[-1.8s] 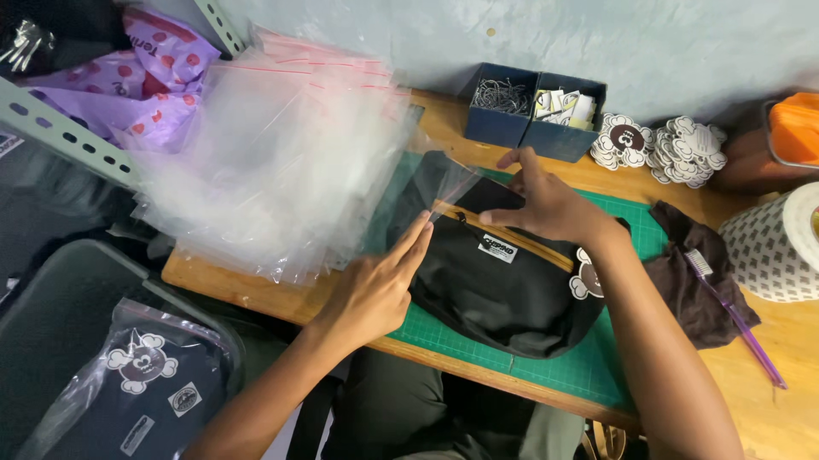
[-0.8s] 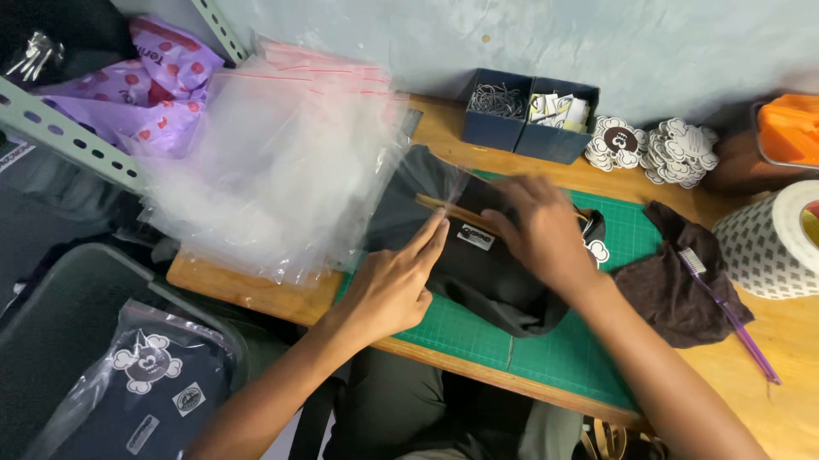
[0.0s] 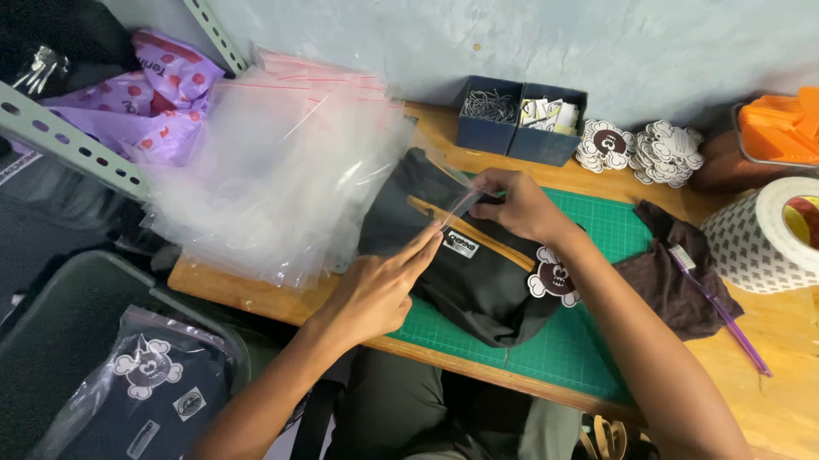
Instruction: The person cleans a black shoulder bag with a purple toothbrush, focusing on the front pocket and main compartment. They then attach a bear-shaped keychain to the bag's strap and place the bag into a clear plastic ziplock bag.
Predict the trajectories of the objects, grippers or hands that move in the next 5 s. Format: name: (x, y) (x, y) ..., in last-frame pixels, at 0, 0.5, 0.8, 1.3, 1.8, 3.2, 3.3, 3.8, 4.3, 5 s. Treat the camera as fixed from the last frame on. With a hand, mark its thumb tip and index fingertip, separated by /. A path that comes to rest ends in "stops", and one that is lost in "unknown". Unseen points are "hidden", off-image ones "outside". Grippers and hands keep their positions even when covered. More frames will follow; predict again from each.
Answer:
black shoulder bag with tan zipper: (458, 252) (450, 241) (449, 239) (452, 237) (439, 220) (439, 221) (442, 220) (458, 224) (464, 225) (458, 220)
clear ziplock bag: (403, 204) (402, 209) (406, 214) (414, 209) (435, 221) (458, 222) (460, 221) (466, 229) (467, 230) (462, 224)
bear-shaped keychain tag: (554, 276) (558, 262) (560, 263) (545, 267) (535, 244) (505, 240) (503, 240) (527, 216) stops
left hand: (394, 300)/(446, 234) (435, 317)/(456, 245) (449, 276)/(460, 238) (441, 255)/(477, 207) (496, 269)/(530, 209) (542, 268)/(584, 194) (540, 275)/(585, 200) (557, 298)/(600, 229) (457, 193)/(466, 159) (456, 199)/(459, 167)
right hand: (469, 212)/(467, 187) (492, 209)/(494, 155) (570, 235)/(581, 202) (530, 260)/(543, 222) (512, 221)/(524, 204) (530, 245)/(535, 230) (534, 241)/(540, 218) (547, 226)/(548, 194) (604, 187)/(603, 169) (539, 118)/(540, 110)

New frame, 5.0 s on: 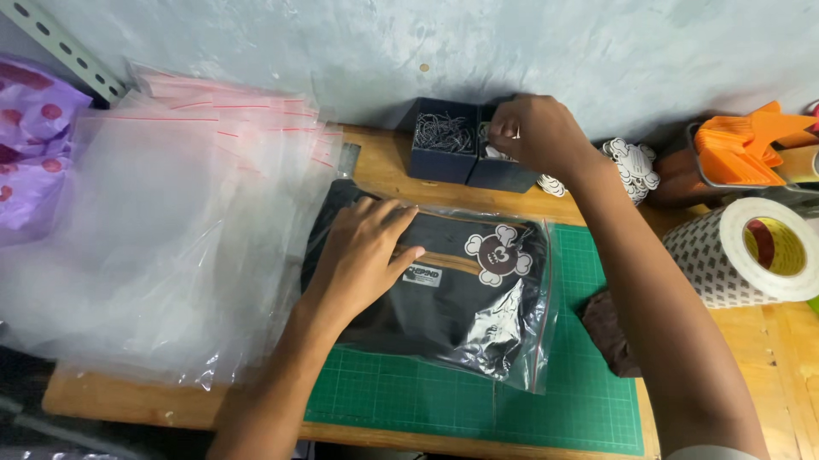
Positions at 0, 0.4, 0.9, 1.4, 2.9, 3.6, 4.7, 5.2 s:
black sticker with white lettering: hidden hidden (499, 116) (574, 202) (477, 286) (470, 290) hidden (444, 285)
left hand: (417, 250)/(417, 211) (422, 248)/(414, 209) (422, 248)/(415, 209) (455, 367)/(472, 230) (473, 342)/(470, 236) (474, 341)/(477, 242) (499, 364)/(522, 270) (510, 360)/(536, 277)
right hand: (496, 142)/(495, 133) (503, 118)/(502, 122) (505, 108)/(503, 104) (577, 180)/(577, 196) (508, 301)/(514, 284) (502, 298)/(501, 284) (520, 277)/(518, 254) (525, 280)/(520, 245)

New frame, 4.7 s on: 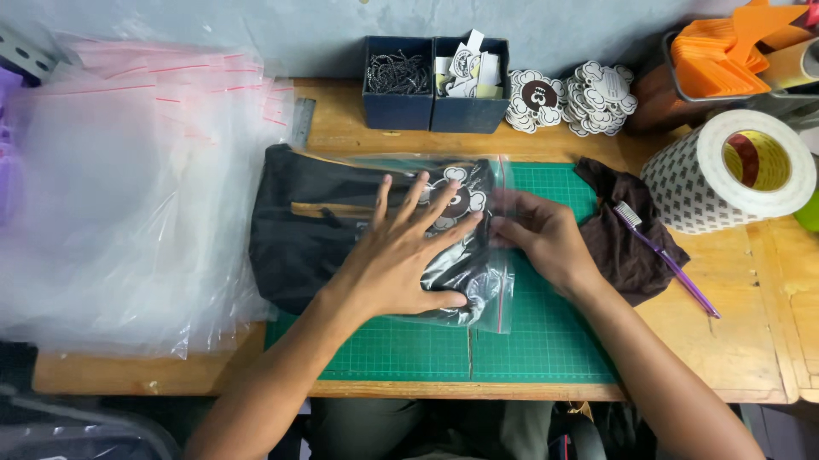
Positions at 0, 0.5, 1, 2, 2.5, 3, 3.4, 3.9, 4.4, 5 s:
black sticker with white lettering: hidden (393, 234) (393, 234) (393, 234) (423, 246) (426, 235) (425, 229) (424, 231) stops
left hand: (466, 309)/(483, 213) (480, 305)/(499, 218) (483, 309)/(494, 228) (499, 318)/(509, 238) (512, 193)/(493, 189) (502, 168)/(483, 161) (506, 163)/(497, 151) (510, 166)/(505, 149) (506, 156)/(508, 155) (512, 144)/(511, 144)
right hand: (487, 221)/(485, 198) (494, 224)/(488, 189) (499, 152)/(496, 155) (507, 166)/(508, 174) (515, 168)/(513, 173) (503, 205)/(507, 207) (490, 216)/(487, 208) (494, 219)/(505, 186) (494, 229)/(496, 188) (500, 225)/(501, 194)

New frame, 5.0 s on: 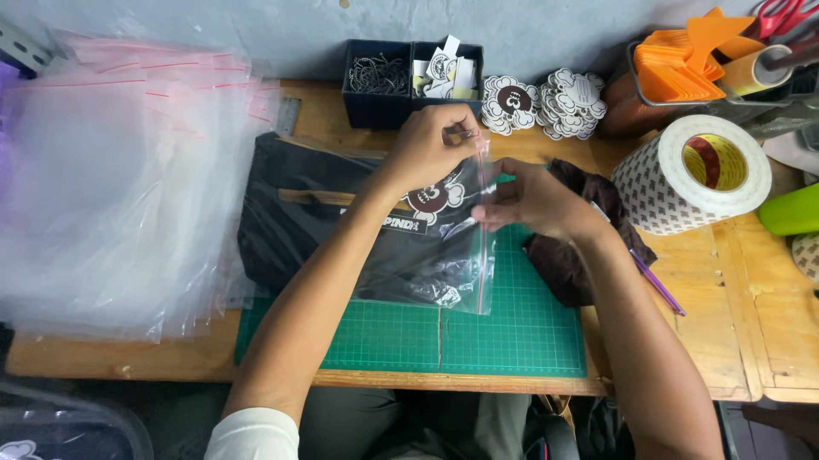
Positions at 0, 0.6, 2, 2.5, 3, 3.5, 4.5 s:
left hand: (485, 142)/(484, 142) (480, 145)/(488, 146) (491, 145)/(487, 150) (491, 145)/(489, 147) (486, 136)/(487, 140) (482, 131)/(488, 129) (494, 127)/(490, 137)
right hand: (475, 221)/(477, 192) (482, 171)/(482, 168) (488, 161)/(486, 161) (488, 160)/(485, 165) (494, 181)/(493, 185) (491, 230)/(486, 231) (487, 239)/(489, 245)

